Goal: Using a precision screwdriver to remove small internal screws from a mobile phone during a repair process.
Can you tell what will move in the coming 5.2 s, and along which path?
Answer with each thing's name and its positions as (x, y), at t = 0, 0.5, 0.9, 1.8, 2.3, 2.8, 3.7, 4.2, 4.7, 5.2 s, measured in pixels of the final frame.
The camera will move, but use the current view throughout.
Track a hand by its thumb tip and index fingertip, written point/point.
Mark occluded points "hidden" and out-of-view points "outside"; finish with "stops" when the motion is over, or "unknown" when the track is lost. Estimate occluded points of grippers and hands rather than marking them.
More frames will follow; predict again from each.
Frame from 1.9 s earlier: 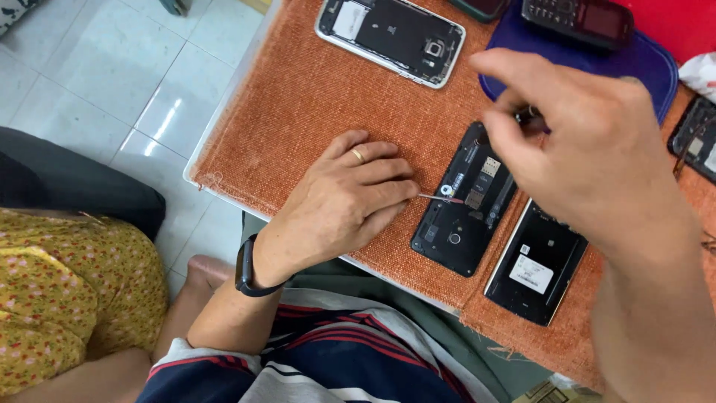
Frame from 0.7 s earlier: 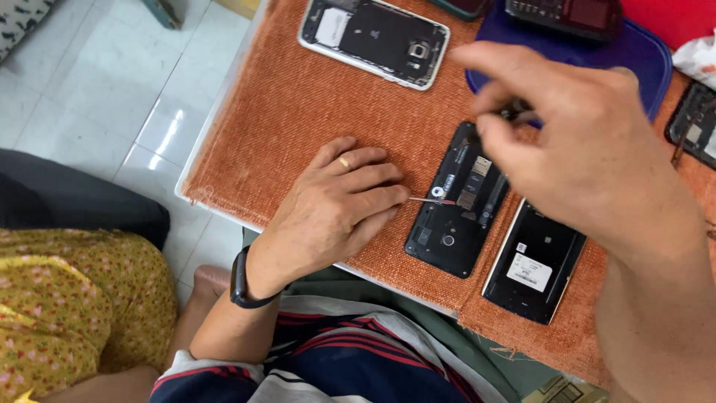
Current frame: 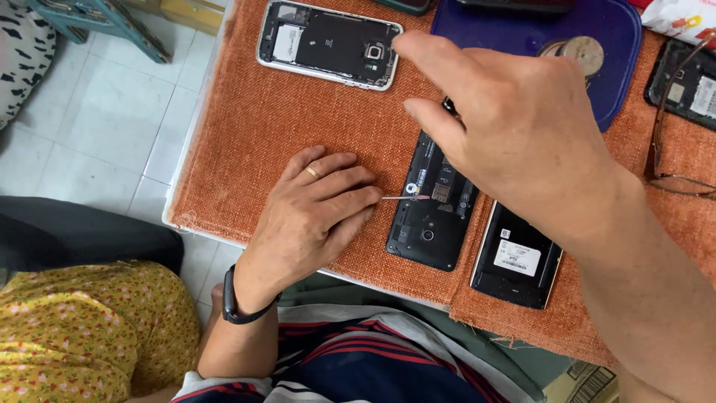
black precision screwdriver: (450, 106) (448, 128) hidden hidden hidden hidden (444, 113) (444, 116) (520, 98) (613, 218)
left hand: (375, 207)/(381, 196) (377, 208)/(383, 197) (380, 206)/(383, 195) (377, 208)/(383, 194) (377, 208)/(384, 194) (376, 208)/(381, 195) (371, 210)/(379, 195) (371, 210)/(378, 196) (376, 207)/(377, 195) (376, 197)/(377, 179)
right hand: (414, 98)/(404, 44) (434, 115)/(380, 76) (431, 116)/(383, 65) (427, 108)/(405, 73) (427, 118)/(389, 64) (440, 115)/(386, 74) (438, 112)/(385, 54) (447, 119)/(379, 61) (533, 132)/(512, 108) (577, 219)/(617, 155)

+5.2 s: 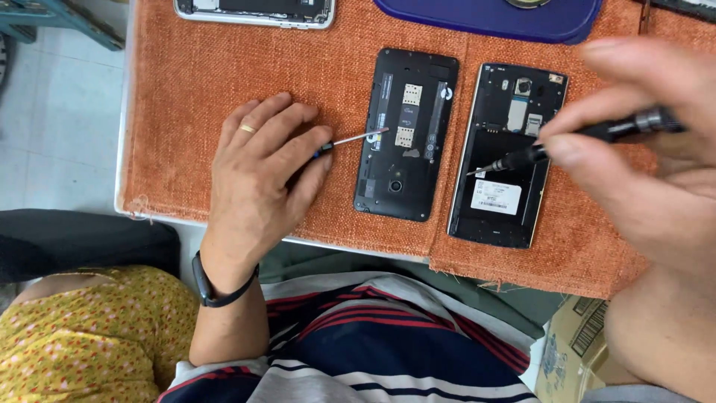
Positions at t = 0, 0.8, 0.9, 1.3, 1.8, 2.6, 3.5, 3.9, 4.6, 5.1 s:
black precision screwdriver: (593, 133) (560, 175) (556, 176) (549, 173) (544, 174) (513, 207) (499, 197) (508, 194) (484, 207) (482, 227)
blue-handled screwdriver: (332, 144) (331, 141) (331, 142) (332, 141) (333, 140) (330, 145) (318, 156) (311, 153) (320, 151) (320, 151)
left hand: (333, 152)/(330, 131) (333, 149)/(327, 127) (333, 148)/(327, 126) (333, 148)/(328, 127) (334, 149)/(328, 127) (332, 151)/(327, 130) (316, 167)/(318, 144) (309, 160)/(312, 137) (320, 166)/(317, 117) (321, 166)/(318, 137)
right hand: (553, 142)/(593, 54) (524, 163)/(526, 118) (522, 163)/(521, 120) (516, 160)/(512, 116) (516, 155)/(505, 120) (499, 193)/(488, 172) (500, 199)/(441, 152) (489, 193)/(469, 150) (502, 207)/(464, 157) (489, 215)/(459, 161)

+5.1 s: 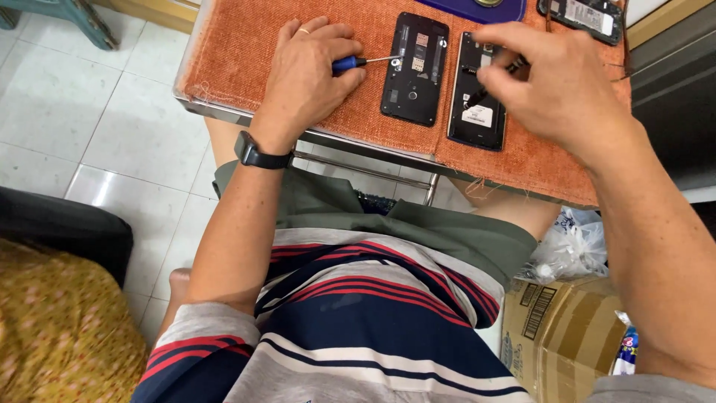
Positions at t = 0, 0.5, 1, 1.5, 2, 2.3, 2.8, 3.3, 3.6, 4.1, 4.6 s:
black precision screwdriver: (483, 90) (513, 71) (497, 82) (510, 72) (508, 73) (510, 78) (509, 71) (508, 75) (504, 76) (501, 80) (510, 75)
blue-handled screwdriver: (362, 62) (362, 64) (359, 65) (357, 67) (391, 88) (399, 81) (395, 72) (392, 68) (390, 68) (385, 64) (384, 62)
left hand: (363, 71)/(362, 52) (362, 71)/(361, 51) (359, 70)/(358, 61) (357, 71)/(356, 64) (399, 99)/(396, 81) (402, 95)/(404, 71) (396, 87)/(400, 63) (393, 83)/(398, 57) (392, 81)/(396, 56) (389, 75)/(392, 54) (388, 74)/(390, 54)
right hand: (489, 76)/(472, 38) (487, 77)/(475, 43) (491, 86)/(461, 49) (493, 77)/(473, 47) (490, 82)/(475, 46) (494, 84)/(473, 53) (491, 77)/(471, 39) (487, 72)/(474, 41) (485, 78)/(471, 36) (487, 84)/(470, 33) (485, 78)/(477, 46)

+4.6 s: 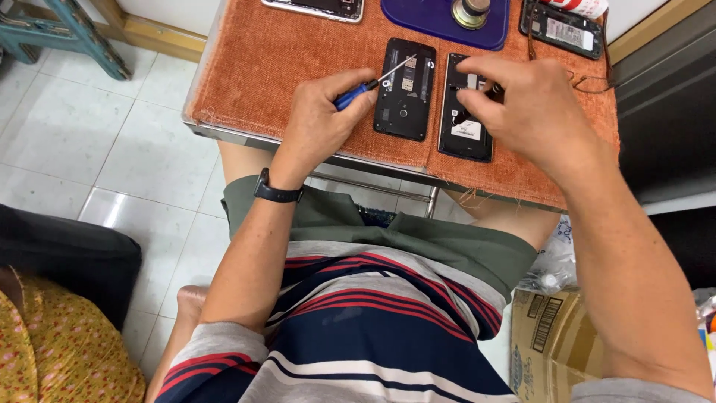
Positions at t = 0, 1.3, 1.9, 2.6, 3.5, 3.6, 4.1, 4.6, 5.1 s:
black precision screwdriver: (489, 92) (486, 89) (486, 94) (483, 94) (477, 92) (472, 96) stops
right hand: (467, 95)/(457, 67) (467, 90)/(454, 61) (467, 97)/(454, 64) (465, 92)/(448, 70) (466, 98)/(441, 50) (468, 102)/(434, 54) (470, 102)/(436, 56) (472, 104)/(443, 68) (474, 104)/(443, 61)

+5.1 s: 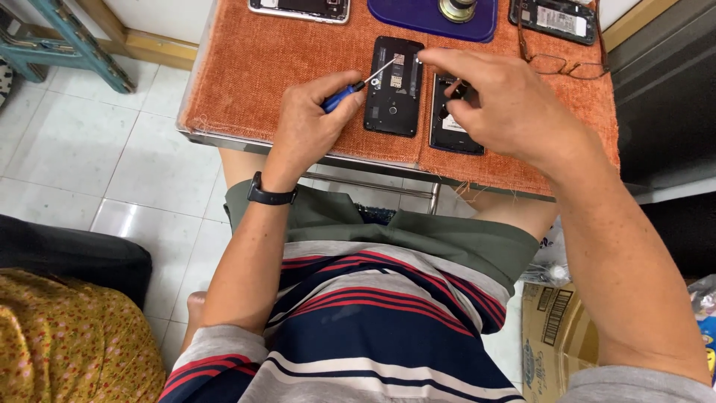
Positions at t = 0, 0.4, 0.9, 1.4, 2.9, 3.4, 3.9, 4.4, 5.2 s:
left hand: (363, 94)/(364, 76) (362, 95)/(363, 76) (361, 95)/(362, 76) (363, 94)/(364, 78) (357, 88)/(354, 65) (359, 89)/(357, 67) (360, 91)/(358, 71) stops
right hand: (458, 96)/(424, 55) (460, 96)/(422, 56) (453, 90)/(433, 51) (458, 94)/(423, 52) (459, 94)/(429, 68) (465, 101)/(424, 67) (456, 95)/(423, 66) (444, 91)/(434, 66) (449, 84)/(430, 60)

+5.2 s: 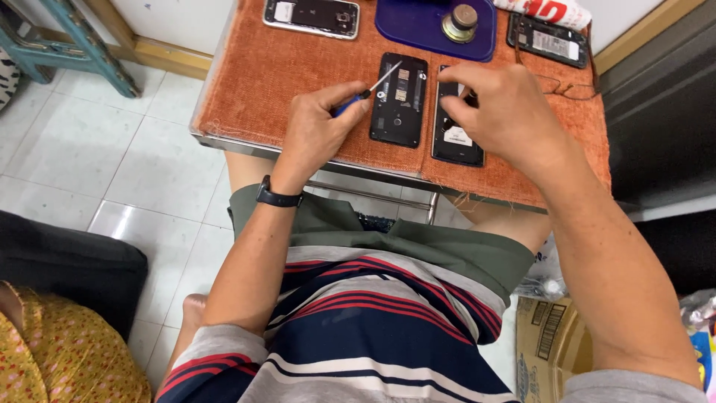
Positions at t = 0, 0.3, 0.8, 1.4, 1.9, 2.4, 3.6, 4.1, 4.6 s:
right hand: (454, 99)/(436, 77) (449, 100)/(438, 80) (457, 104)/(434, 84) (454, 108)/(438, 85) (456, 103)/(438, 79) (447, 115)/(422, 91) (458, 111)/(436, 82) (459, 113)/(439, 87) (464, 107)/(445, 76)

